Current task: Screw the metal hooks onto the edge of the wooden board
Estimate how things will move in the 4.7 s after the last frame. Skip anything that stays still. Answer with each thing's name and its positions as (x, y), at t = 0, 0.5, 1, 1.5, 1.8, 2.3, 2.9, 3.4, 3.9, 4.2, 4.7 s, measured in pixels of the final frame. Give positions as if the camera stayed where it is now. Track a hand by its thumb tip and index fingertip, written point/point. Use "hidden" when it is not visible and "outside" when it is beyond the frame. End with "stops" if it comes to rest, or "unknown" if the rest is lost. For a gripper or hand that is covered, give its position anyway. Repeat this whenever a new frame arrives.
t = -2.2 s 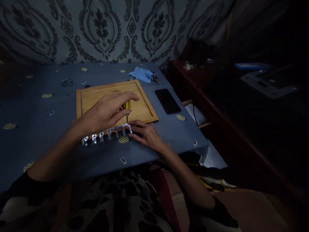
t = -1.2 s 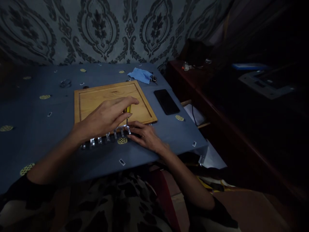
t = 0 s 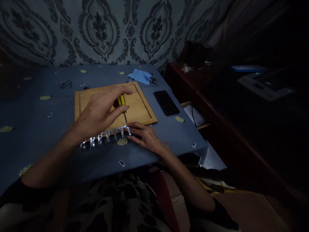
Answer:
yellow and black screwdriver: (124, 108) (128, 112) (129, 113) (128, 113) (129, 113) (129, 113) (126, 110) (128, 112) (130, 114) stops
left hand: (128, 106)/(131, 95) (130, 111)/(136, 103) (132, 113)/(138, 105) (129, 112)/(138, 104) (133, 113)/(138, 104) (130, 112)/(139, 105) (129, 109)/(134, 100) (130, 112)/(137, 104) (133, 114)/(140, 105) (131, 112)/(139, 105) (130, 115)/(140, 109)

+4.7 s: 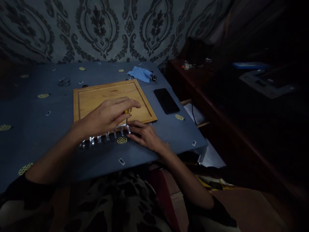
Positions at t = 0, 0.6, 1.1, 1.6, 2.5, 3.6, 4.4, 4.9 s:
left hand: (129, 113)/(140, 107) (128, 109)/(134, 101) (129, 111)/(137, 104) (131, 113)/(140, 102) (130, 111)/(138, 105) (128, 110)/(136, 102) (130, 114)/(142, 108) (126, 108)/(136, 97)

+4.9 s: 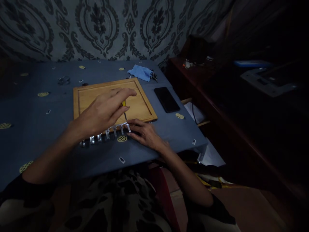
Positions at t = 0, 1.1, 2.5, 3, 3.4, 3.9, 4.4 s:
yellow and black screwdriver: (125, 108) (127, 110) (129, 111) (129, 110) (129, 108) (130, 110) (130, 110)
left hand: (127, 106)/(136, 95) (130, 111)/(136, 102) (130, 112)/(141, 101) (135, 105)/(140, 106) (145, 97)/(140, 105) (146, 94)/(139, 107) (147, 94)/(139, 107)

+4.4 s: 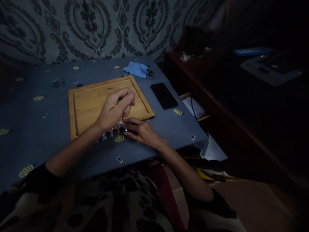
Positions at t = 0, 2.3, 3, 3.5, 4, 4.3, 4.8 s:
yellow and black screwdriver: (122, 110) (118, 104) (114, 95) (105, 105) (107, 112) stops
left hand: (138, 92)/(131, 105) (126, 105)/(122, 102) (120, 97)/(118, 97) (101, 101)/(98, 99) (107, 113)/(106, 111) (129, 133)/(124, 112) (127, 134)/(126, 113)
right hand: (124, 133)/(120, 127) (124, 133)/(120, 129) (125, 133)/(120, 126) (128, 129)/(126, 127) (129, 134)/(128, 129) (131, 132)/(133, 135) (131, 131)/(133, 136)

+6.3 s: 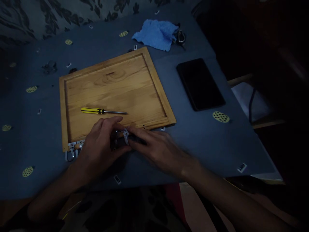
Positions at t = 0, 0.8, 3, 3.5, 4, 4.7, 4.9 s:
right hand: (130, 142)/(120, 137) (131, 141)/(119, 132) (143, 138)/(127, 139) stops

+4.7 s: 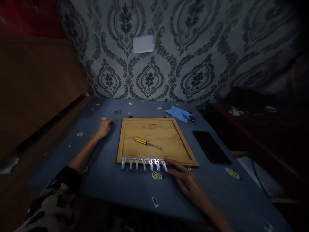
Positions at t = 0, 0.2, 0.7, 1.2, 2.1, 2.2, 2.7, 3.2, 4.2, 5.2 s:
left hand: (115, 125)/(114, 121) (113, 126)/(112, 122) (113, 125)/(111, 123) (113, 125)/(111, 125) (167, 160)/(168, 155) (168, 160)/(169, 156) (168, 161)/(170, 153) (170, 161)/(169, 153) (168, 161)/(168, 154) (162, 168)/(166, 156)

